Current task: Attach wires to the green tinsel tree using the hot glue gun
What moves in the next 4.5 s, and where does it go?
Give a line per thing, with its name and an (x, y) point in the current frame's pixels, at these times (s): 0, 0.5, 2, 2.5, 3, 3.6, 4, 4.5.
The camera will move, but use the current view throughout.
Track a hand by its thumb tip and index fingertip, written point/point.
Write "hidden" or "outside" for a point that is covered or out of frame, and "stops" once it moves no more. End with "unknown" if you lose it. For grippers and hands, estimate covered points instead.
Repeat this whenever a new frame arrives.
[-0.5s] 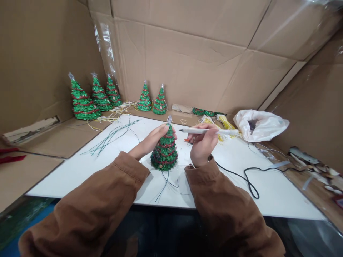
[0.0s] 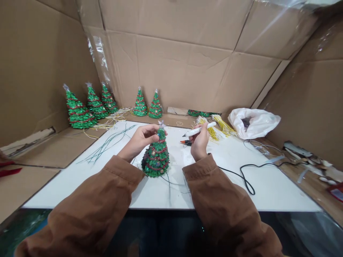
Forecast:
thin green and white wire: (131, 139) (131, 139) (131, 139) (132, 150) (144, 137) (191, 157) (195, 147) (191, 141)
left hand: (161, 137)/(163, 134) (168, 136)/(158, 131) (144, 122)/(145, 130) (134, 145)/(131, 144) (149, 130)/(149, 134) (165, 145)/(166, 146) (164, 140)/(163, 139) (165, 142)/(162, 142)
right hand: (208, 120)/(197, 128) (211, 120)/(199, 127) (175, 150)/(178, 150) (176, 139)/(178, 144) (174, 138)/(172, 140) (176, 147)/(169, 143) (185, 145)/(176, 142) (175, 139)/(169, 136)

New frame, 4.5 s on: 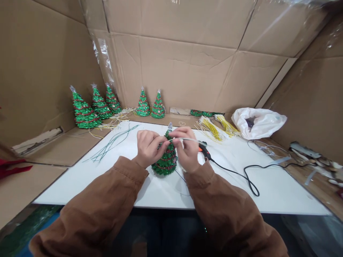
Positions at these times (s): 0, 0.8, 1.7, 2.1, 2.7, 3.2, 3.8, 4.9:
thin green and white wire: (195, 141) (205, 140) (201, 143) (198, 149) (198, 155) (198, 159) (197, 160) (195, 157)
left hand: (168, 141)/(165, 142) (172, 143)/(167, 142) (170, 144)/(174, 134) (170, 143)/(169, 142) (170, 147)/(171, 140) (171, 147)/(171, 142) (171, 147)/(169, 143) (171, 148)/(169, 144)
right hand: (179, 139)/(172, 135) (184, 137)/(176, 139) (176, 139)/(173, 141) (175, 140)/(173, 141) (176, 141)/(175, 143) (175, 144)/(174, 145) stops

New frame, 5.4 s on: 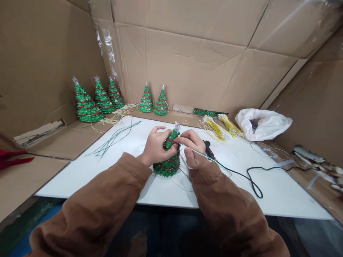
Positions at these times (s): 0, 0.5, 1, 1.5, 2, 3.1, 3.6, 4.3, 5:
thin green and white wire: (204, 156) (202, 154) (204, 146) (205, 150) (193, 177) (198, 161) (198, 157) (183, 146) (180, 144)
right hand: (185, 149)/(173, 143) (176, 142)/(174, 141) (183, 140)/(181, 139) (184, 143)/(176, 138) (179, 147)/(173, 139) (176, 146)/(179, 139) (181, 148)/(183, 142) (178, 142)/(176, 142) (180, 144)/(179, 137)

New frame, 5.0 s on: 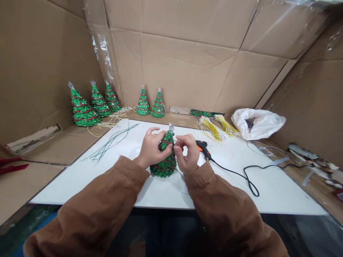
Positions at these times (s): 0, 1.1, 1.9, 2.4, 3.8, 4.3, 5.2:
green tinsel tree with star: (165, 157) (165, 157) (166, 155) (166, 155) (143, 137) (144, 137) (147, 139)
thin green and white wire: (176, 146) (172, 142) hidden hidden (162, 157) (155, 154) (159, 157)
left hand: (171, 145)/(168, 142) (170, 146)/(171, 141) (173, 145)/(170, 142) (172, 142)/(169, 142) (132, 123)/(140, 123) (131, 117)/(138, 119) (132, 117)/(139, 120)
right hand: (176, 146)/(174, 140) (173, 143)/(169, 142) (174, 139)/(168, 142) (172, 141)/(165, 141) (169, 144)/(165, 145) (166, 144)/(160, 155) (158, 159)/(164, 169)

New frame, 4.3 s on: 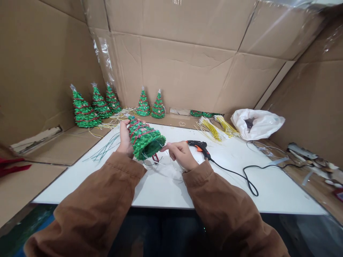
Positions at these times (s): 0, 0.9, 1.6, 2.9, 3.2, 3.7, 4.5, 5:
green tinsel tree with star: (145, 138) (148, 139) (164, 155) stops
black and orange hot glue gun: (199, 147) (199, 147) (199, 147) (199, 147) (199, 147) (198, 145) (205, 134) (200, 136)
left hand: (131, 118)/(138, 120) (132, 118)/(140, 121) (170, 141)/(169, 140) (175, 146)/(171, 140) stops
right hand: (166, 145)/(160, 155) (158, 159)/(164, 169) (176, 136)/(176, 138) (173, 142)/(171, 142) (188, 129)/(185, 130) (193, 146)/(205, 149) (195, 135)/(202, 137) unknown

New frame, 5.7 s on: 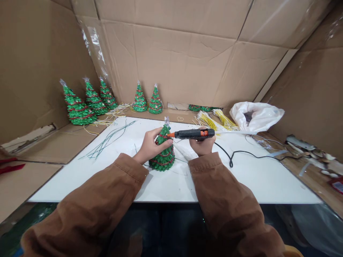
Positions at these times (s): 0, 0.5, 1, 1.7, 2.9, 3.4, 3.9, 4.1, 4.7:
black and orange hot glue gun: (193, 134) (193, 136) (193, 136) (193, 140) (194, 138) (204, 121) (194, 133) (188, 139) (188, 139)
right hand: (191, 137)/(195, 135) (193, 138)/(196, 138) (194, 138)/(196, 138) (194, 136)/(199, 141) (192, 137)/(198, 139) (199, 128)/(207, 126) unknown

